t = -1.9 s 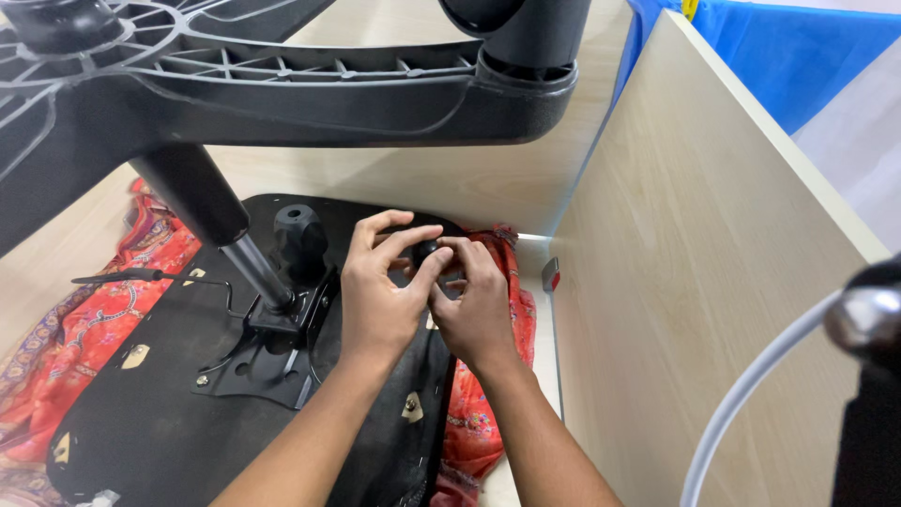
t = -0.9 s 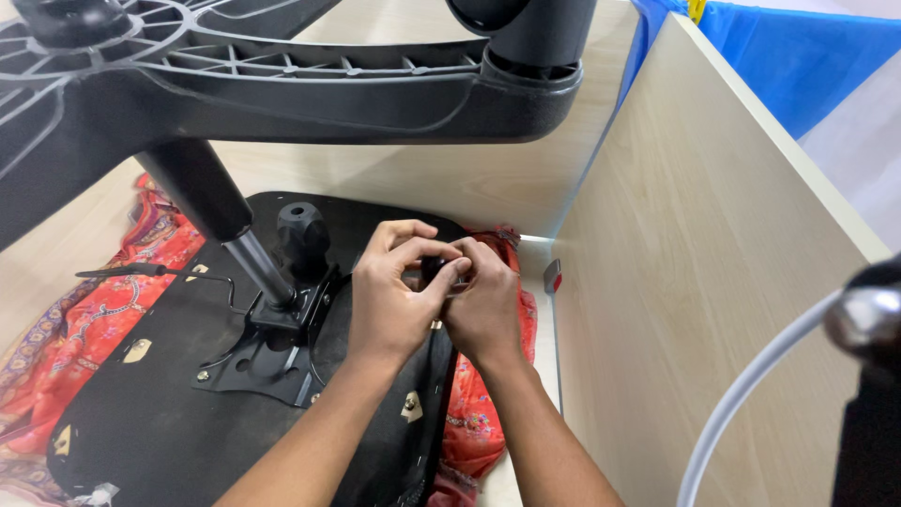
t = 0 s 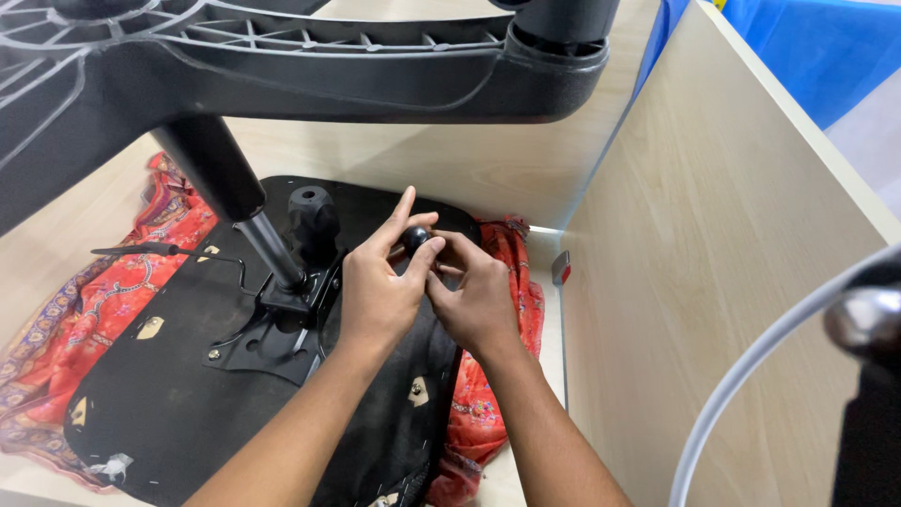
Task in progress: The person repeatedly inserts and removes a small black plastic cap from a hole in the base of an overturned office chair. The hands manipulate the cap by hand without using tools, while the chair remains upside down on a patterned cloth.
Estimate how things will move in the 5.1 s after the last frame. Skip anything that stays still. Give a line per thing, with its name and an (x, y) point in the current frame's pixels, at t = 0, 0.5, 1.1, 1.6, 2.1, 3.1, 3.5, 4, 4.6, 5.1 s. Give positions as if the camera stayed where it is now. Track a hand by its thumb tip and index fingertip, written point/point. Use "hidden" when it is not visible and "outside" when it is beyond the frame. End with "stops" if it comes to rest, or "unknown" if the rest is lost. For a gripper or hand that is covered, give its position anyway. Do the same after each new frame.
black-handled screwdriver: (415, 242) (445, 233) (451, 234) (439, 233) (436, 235) (434, 238) (443, 246) stops
left hand: (438, 244)/(413, 189) (447, 241)/(446, 213) (458, 239)/(459, 198) (445, 236)/(441, 195) (446, 239)/(446, 195) (446, 238)/(452, 211) (460, 250)/(458, 220) (458, 256)/(453, 222) (455, 252)/(455, 225) (454, 247)/(460, 225)
right hand: (422, 260)/(425, 232) (440, 253)/(447, 223) (438, 253)/(443, 220) (437, 253)/(442, 220) (432, 255)/(433, 218) (435, 251)/(440, 225) (449, 261)/(452, 242) (448, 263)/(446, 237) (449, 257)/(453, 250) (440, 259)/(451, 249)

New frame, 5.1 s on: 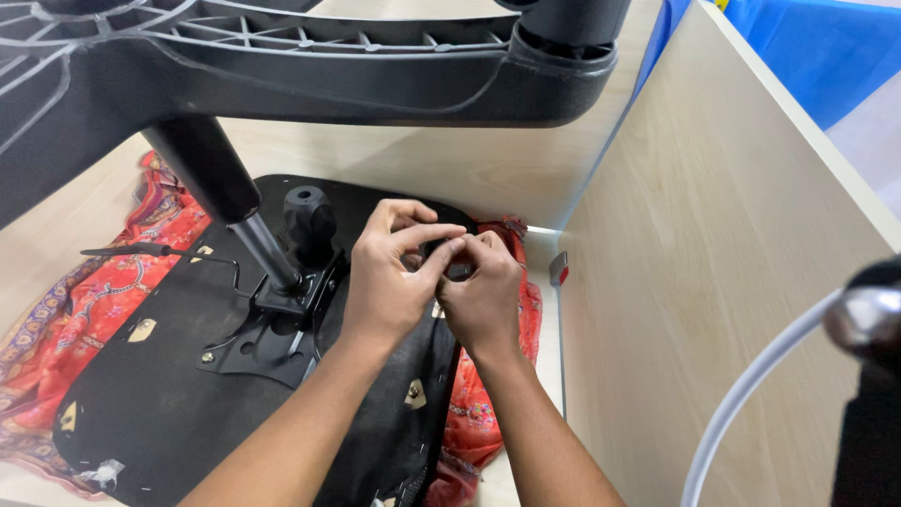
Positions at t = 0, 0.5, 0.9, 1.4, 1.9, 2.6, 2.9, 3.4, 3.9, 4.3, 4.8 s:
black-handled screwdriver: (436, 249) (439, 246) (436, 235) (427, 234) (427, 244) (424, 242) (424, 239) (435, 251) (422, 257) stops
black five-legged chair base with casters: (99, 32) (99, 32) (99, 32) (99, 32) (99, 32) (99, 32) (99, 32) (99, 32) (77, 30) (88, 27) (104, 32)
left hand: (454, 247)/(460, 225) (453, 251)/(454, 221) (439, 243)/(446, 200) (435, 244)/(430, 192) (449, 242)/(450, 213) (444, 239)/(442, 207) (436, 244)/(437, 195) (386, 193)/(403, 197) outside/(156, 223) outside/(123, 211) (174, 198)/(254, 226)
right hand: (439, 259)/(450, 249) (442, 255)/(443, 232) (430, 253)/(438, 214) (427, 253)/(430, 221) (431, 250)/(433, 225) (427, 254)/(425, 230) (425, 255)/(429, 224) (411, 264)/(442, 246) (399, 275)/(426, 253) stops

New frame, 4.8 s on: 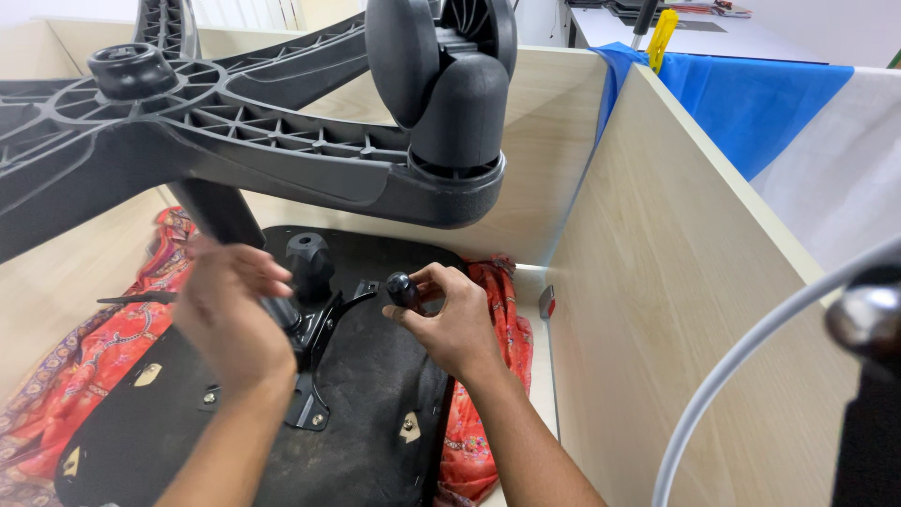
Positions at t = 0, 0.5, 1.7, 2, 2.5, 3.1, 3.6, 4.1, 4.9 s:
black-handled screwdriver: (404, 294) (429, 271) (428, 279) (427, 274) (430, 274) (427, 283) (435, 288) (418, 289) (400, 282)
left hand: (195, 242)/(259, 265) (438, 279)/(424, 264) (436, 281)/(434, 253) (430, 275)/(430, 255) (437, 276)/(439, 250) (443, 283)/(439, 262) (437, 296)/(437, 269) (425, 287)/(406, 248) (412, 286)/(389, 280)
right hand: (386, 312)/(409, 289) (431, 289)/(443, 266) (423, 296)/(424, 266) (423, 293)/(433, 264) (431, 289)/(429, 260) (434, 285)/(442, 273) (431, 298)/(439, 276) (435, 296)/(432, 258) (407, 293)/(408, 268)

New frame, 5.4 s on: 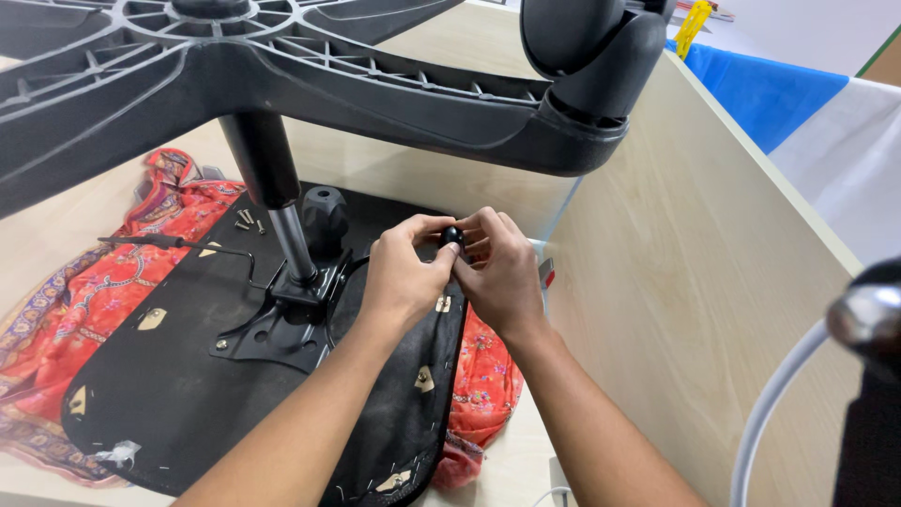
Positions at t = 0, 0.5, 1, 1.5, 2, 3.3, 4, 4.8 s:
black-handled screwdriver: (452, 239) (457, 246) (437, 241) (442, 239) (434, 238) (449, 235) (449, 241) (444, 248)
left hand: (458, 246)/(448, 225) (465, 251)/(455, 224) (446, 247)/(427, 210) (448, 249)/(422, 197) (449, 243)/(424, 203) (455, 246)/(437, 191) (459, 256)/(438, 194) (456, 256)/(436, 209)
right hand: (452, 246)/(462, 231) (458, 251)/(458, 231) (441, 259)/(436, 221) (445, 255)/(446, 210) (443, 262)/(435, 215) (447, 263)/(455, 208) (453, 269)/(458, 216) (448, 268)/(436, 216)

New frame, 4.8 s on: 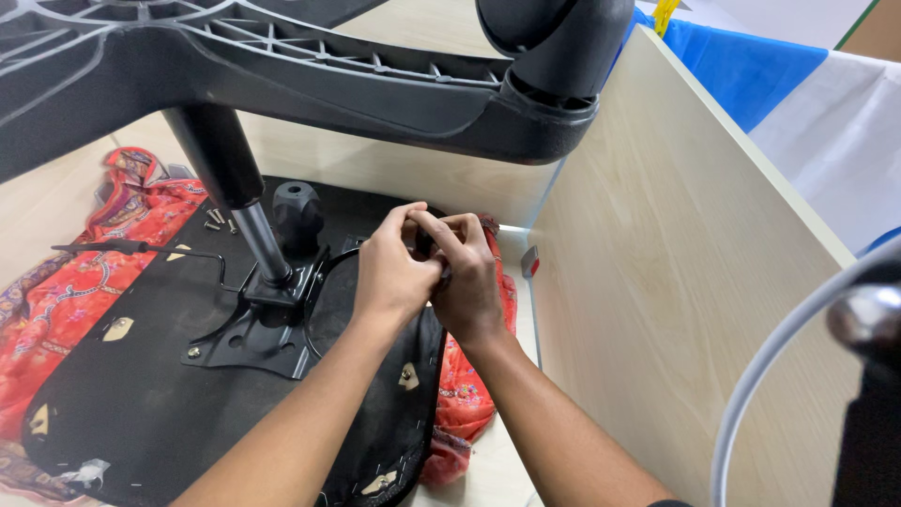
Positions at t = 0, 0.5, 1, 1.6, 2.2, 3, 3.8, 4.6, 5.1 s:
black-handled screwdriver: (424, 242) (416, 240) (420, 229) (406, 233) (402, 237) (418, 229) (429, 223) (422, 228) (410, 233)
left hand: (437, 250)/(414, 202) (428, 251)/(401, 189) (430, 232)/(414, 197) (419, 241)/(385, 180) (414, 243)/(386, 183) (432, 234)/(399, 179) (434, 236)/(414, 177) (436, 227)/(405, 185) (421, 225)/(402, 197)
right hand: (429, 263)/(413, 210) (430, 264)/(408, 202) (427, 250)/(416, 190) (405, 266)/(396, 202) (397, 276)/(401, 208) (429, 260)/(418, 201) (419, 245)/(432, 190) (434, 250)/(417, 198) (431, 261)/(403, 196)

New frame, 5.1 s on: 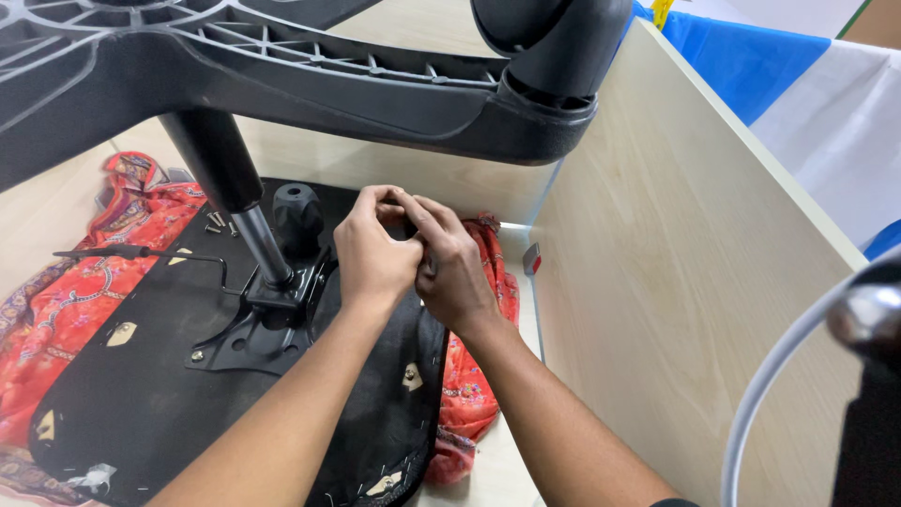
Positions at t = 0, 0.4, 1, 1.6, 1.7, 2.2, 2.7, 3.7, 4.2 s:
black-handled screwdriver: (410, 230) (421, 231) (418, 218) (438, 227) (435, 227) (443, 226) (443, 243) (439, 244) (429, 241)
left hand: (421, 222)/(401, 193) (438, 237)/(408, 197) (433, 220)/(402, 191) (441, 217)/(426, 198) (442, 218)/(427, 197) (451, 230)/(429, 204) (452, 251)/(447, 220) (443, 254)/(440, 223) (436, 247)/(434, 208)
right hand: (431, 258)/(402, 192) (434, 242)/(409, 200) (427, 235)/(408, 185) (445, 224)/(439, 183) (443, 224)/(439, 186) (449, 244)/(441, 193) (439, 257)/(447, 231) (445, 263)/(446, 231) (441, 256)/(449, 230)

